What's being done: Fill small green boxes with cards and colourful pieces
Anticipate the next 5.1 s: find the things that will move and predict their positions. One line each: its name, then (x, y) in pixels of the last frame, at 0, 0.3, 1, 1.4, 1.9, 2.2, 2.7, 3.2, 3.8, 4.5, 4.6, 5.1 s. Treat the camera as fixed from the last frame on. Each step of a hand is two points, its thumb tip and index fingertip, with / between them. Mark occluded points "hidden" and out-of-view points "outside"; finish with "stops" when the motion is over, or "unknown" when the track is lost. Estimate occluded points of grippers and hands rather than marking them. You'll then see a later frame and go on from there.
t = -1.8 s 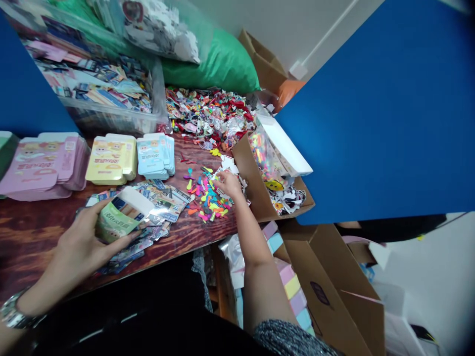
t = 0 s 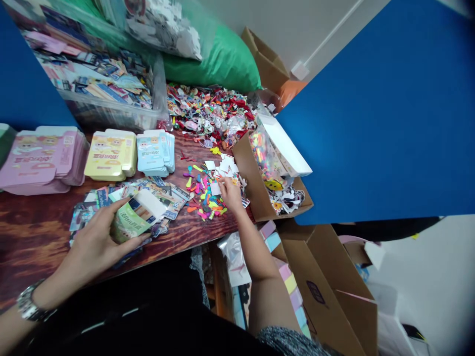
small green box: (132, 220) (132, 221) (134, 221) (134, 222) (144, 226) (141, 226) (137, 227) (141, 226) (145, 225) (155, 218) (155, 217) (146, 216)
small white square card: (215, 188) (214, 191) (216, 191) (212, 194) (208, 193) (209, 191) (213, 216) (210, 222) (220, 213) hidden hidden hidden
left hand: (146, 231)/(129, 198) (146, 232)/(130, 199) (146, 234)/(130, 200) (145, 234)/(128, 199) (152, 241)/(140, 204) (149, 242)/(138, 207) (147, 242)/(133, 207) (149, 242)/(136, 207) (153, 239)/(142, 206) (158, 229)/(154, 200) (157, 228)/(149, 198) (151, 227)/(140, 195)
right hand: (219, 184)/(216, 183) (221, 186)/(217, 187) (216, 191)/(215, 189) (218, 188)/(218, 191) (203, 188)/(205, 188) (205, 188)/(206, 186) (215, 206)/(213, 205) (207, 224)/(213, 203) (217, 211)/(218, 211) (171, 219)/(159, 214) (191, 211)/(184, 205) (209, 201)/(207, 195)

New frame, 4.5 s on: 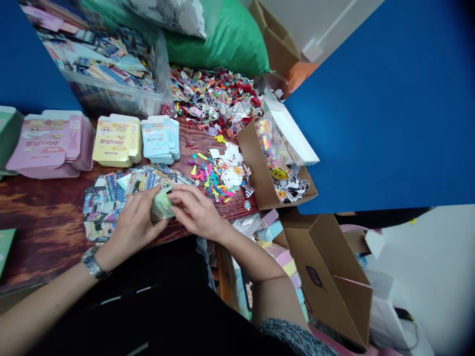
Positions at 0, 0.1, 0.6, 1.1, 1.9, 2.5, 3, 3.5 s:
small green box: (163, 203) (163, 202) (154, 200) (151, 198) (151, 189) (147, 186) (146, 187) (135, 193)
left hand: (166, 213)/(161, 185) (165, 212)/(157, 183) (160, 211)/(148, 180) (157, 205)/(146, 176) (156, 198)/(146, 166) (155, 194)/(138, 168) (156, 196)/(139, 170) (152, 203)/(126, 169)
right hand: (179, 203)/(168, 198) (198, 196)/(191, 191) (214, 188)/(212, 183) (189, 145)/(184, 145) (220, 127)/(217, 126) (215, 125)/(216, 128) (146, 168)/(141, 168) (152, 186)/(140, 186)

